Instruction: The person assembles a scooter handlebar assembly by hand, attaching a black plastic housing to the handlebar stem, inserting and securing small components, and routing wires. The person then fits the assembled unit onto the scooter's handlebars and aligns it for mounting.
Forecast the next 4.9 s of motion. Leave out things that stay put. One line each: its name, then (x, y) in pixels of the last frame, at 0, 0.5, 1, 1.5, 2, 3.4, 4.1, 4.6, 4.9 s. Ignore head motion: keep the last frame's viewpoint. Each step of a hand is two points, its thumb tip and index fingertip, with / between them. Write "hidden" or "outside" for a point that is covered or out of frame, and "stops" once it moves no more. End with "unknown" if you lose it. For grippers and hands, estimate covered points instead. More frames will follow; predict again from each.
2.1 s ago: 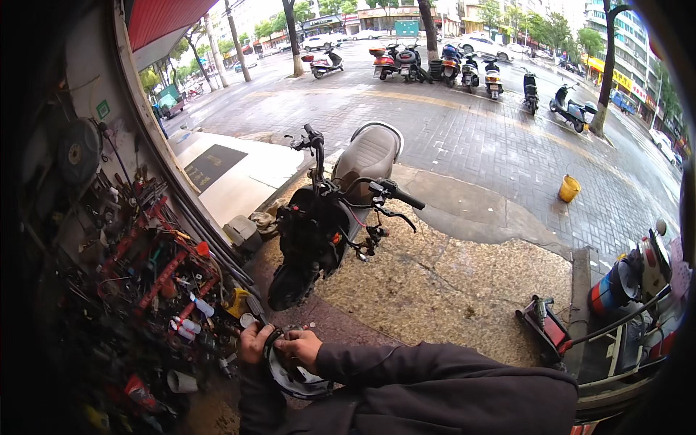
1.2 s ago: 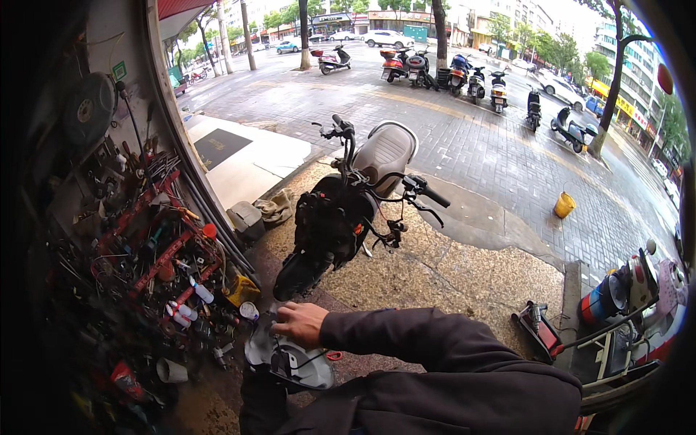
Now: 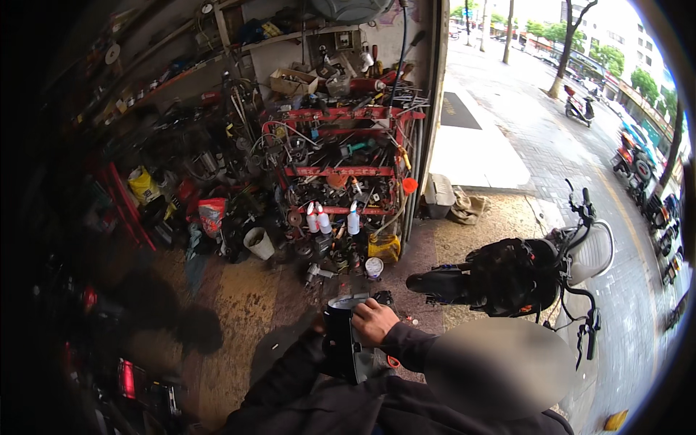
black and grey plastic headlight housing: (350, 339) (316, 317) (270, 291) (261, 279) (292, 260) (267, 229) (279, 201) (301, 222) (305, 230)
flat steel wrench: hidden hidden hidden hidden hidden (354, 104) (351, 136) (323, 199) (326, 206)
left hand: (330, 312)/(345, 314) (285, 284)/(308, 286) (267, 257)/(283, 259) (269, 251)/(281, 251) (284, 244)/(294, 241) (271, 211)/(277, 214) (287, 182)/(294, 183) (318, 198)/(326, 204) (316, 205)/(329, 206)
right hand: (359, 326)/(357, 321) (326, 305)/(323, 299) (270, 280)/(267, 271) (261, 265)/(258, 259) (291, 239)/(289, 232) (358, 108)/(363, 108) (358, 137)/(355, 139) (335, 200)/(334, 199) (338, 208)/(338, 206)

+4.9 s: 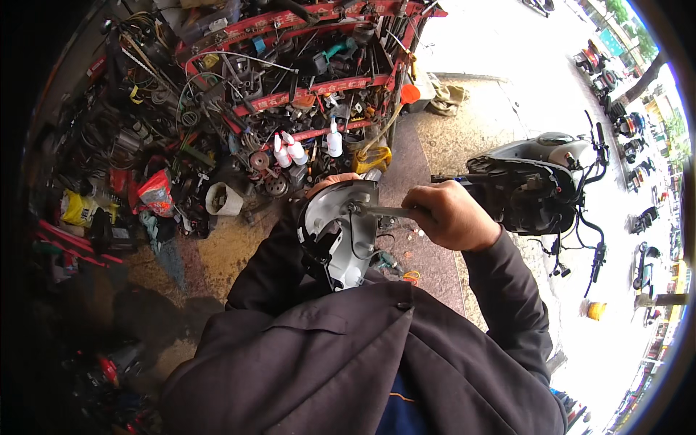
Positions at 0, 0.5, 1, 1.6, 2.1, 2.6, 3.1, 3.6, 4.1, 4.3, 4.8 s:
black and grey plastic headlight housing: (339, 233) (339, 224) (349, 216) (354, 229) (352, 233) (345, 238) (353, 243) (355, 232) (356, 234) (358, 240) (347, 234)
flat steel wrench: (389, 212) (391, 208) (391, 221) (411, 224) (403, 220) (379, 243) (400, 228) (400, 224) (405, 240) (410, 235) (389, 220)
left hand: (340, 186)/(359, 180) (366, 184)/(378, 174) (368, 185)/(379, 184) (370, 196)/(385, 192) (373, 179)/(385, 188) (345, 188)/(374, 189) (374, 219)/(385, 197) (369, 189)/(383, 198) (351, 185)/(372, 187) (381, 197)/(393, 201) (362, 192)/(373, 201)
right hand: (416, 215)/(413, 209) (413, 219)/(410, 210) (402, 239)/(403, 230) (431, 243)/(427, 235) (427, 224)/(424, 222) (391, 270)/(391, 259) (422, 238)/(422, 233) (422, 234)/(422, 231) (423, 263)/(421, 254) (432, 244)/(430, 243) (412, 223)/(414, 218)

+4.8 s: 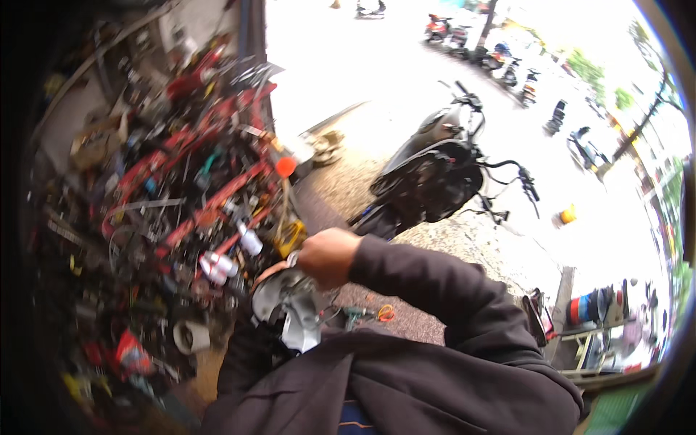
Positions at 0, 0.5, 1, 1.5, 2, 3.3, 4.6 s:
black and grey plastic headlight housing: (288, 310) (283, 311) (283, 320) (289, 323) (279, 313) (276, 330) (269, 336)
flat steel wrench: (302, 282) (284, 282) (297, 294) (307, 305) (304, 279) (260, 290) (281, 306)
left hand: (280, 272)/(293, 274) (256, 264)/(286, 266) (264, 283)/(293, 281) (272, 291)/(297, 292) (251, 277)/(268, 277) (258, 303)/(267, 303) (258, 311)/(267, 309)
right hand: (321, 274)/(321, 269) (301, 272)/(302, 271) (318, 291)/(323, 290) (320, 311)/(331, 306) (325, 281)/(330, 280) (281, 296)/(285, 293) (290, 305)/(296, 301)

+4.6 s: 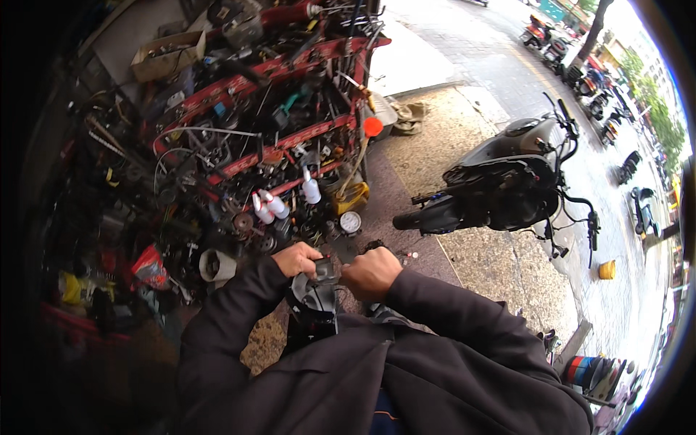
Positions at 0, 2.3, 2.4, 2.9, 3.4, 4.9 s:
black and grey plastic headlight housing: (314, 304) (235, 241) (232, 245) (234, 260) (249, 229) (257, 250)
flat steel wrench: (340, 278) (257, 44) hidden hidden hidden hidden
small turn signal with wire: hidden (224, 58) (217, 59) (165, 50) (279, 16) (222, 84)
left hand: (312, 276)/(321, 275) (207, 259)/(202, 241) (206, 264)/(202, 249) (207, 284)/(203, 266) (200, 238)/(206, 218) (226, 221)/(247, 181)
right hand: (350, 280)/(358, 278) (255, 47)/(259, 40) (213, 67)/(217, 57) (177, 49)/(179, 47) (281, 19)/(275, 21) (207, 84)/(203, 86)

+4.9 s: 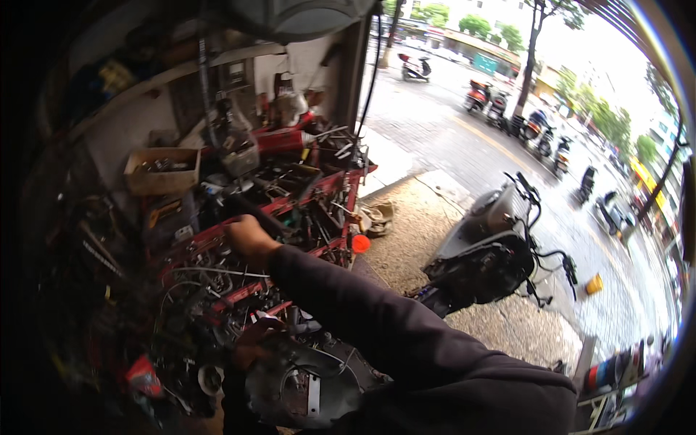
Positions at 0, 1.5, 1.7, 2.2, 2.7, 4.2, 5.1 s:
black and grey plastic headlight housing: (304, 383) (371, 326) (379, 325) (415, 336) (431, 343) (435, 335) (444, 340)
small turn signal with wire: (233, 223) (423, 373) (431, 374) (445, 364) (441, 361) (433, 359) (426, 349)
left hand: (267, 361)/(279, 324) (323, 329)/(330, 324) (329, 326)/(335, 317) (373, 342)/(369, 316) (402, 351)/(395, 321) (428, 357)/(428, 351) (446, 343)/(448, 339)
right hand: (222, 226)/(217, 227) (452, 377)/(458, 379) (452, 381)/(457, 380) (458, 368)/(461, 366) (450, 362)/(451, 362) (438, 374)/(440, 358) (439, 368)/(427, 358)

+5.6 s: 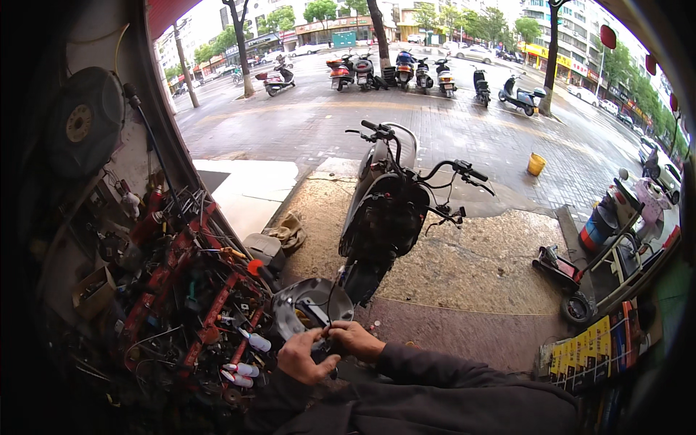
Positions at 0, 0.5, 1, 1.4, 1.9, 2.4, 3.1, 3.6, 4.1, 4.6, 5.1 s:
black and grey plastic headlight housing: (312, 311) (354, 311) (378, 296) (371, 292) (348, 300) (328, 295) (338, 288) (347, 298) (341, 329) (332, 328) (329, 329)
small turn signal with wire: (326, 335) (352, 333) (372, 320) (361, 303) (350, 330) (331, 317) (328, 341) (313, 344) (307, 348) (304, 351) (310, 356)
left hand: (335, 357)/(319, 333) (343, 347)/(344, 343) (358, 334)/(362, 330) (331, 330)/(338, 327) (317, 335)/(323, 330) (308, 318)/(290, 294) (324, 348)/(327, 340) (308, 350)/(311, 342) (301, 358)/(310, 338) (299, 358)/(305, 343) (314, 357)/(307, 360)
right hand: (330, 332)/(324, 337) (356, 330)/(357, 337) (375, 319)/(373, 320) (363, 310)/(368, 311) (340, 335)/(340, 328) (340, 318)/(339, 310) (346, 275)/(348, 267) (349, 278)/(351, 262) (341, 316)/(335, 313) (329, 323)/(326, 319) (327, 329)/(326, 321)

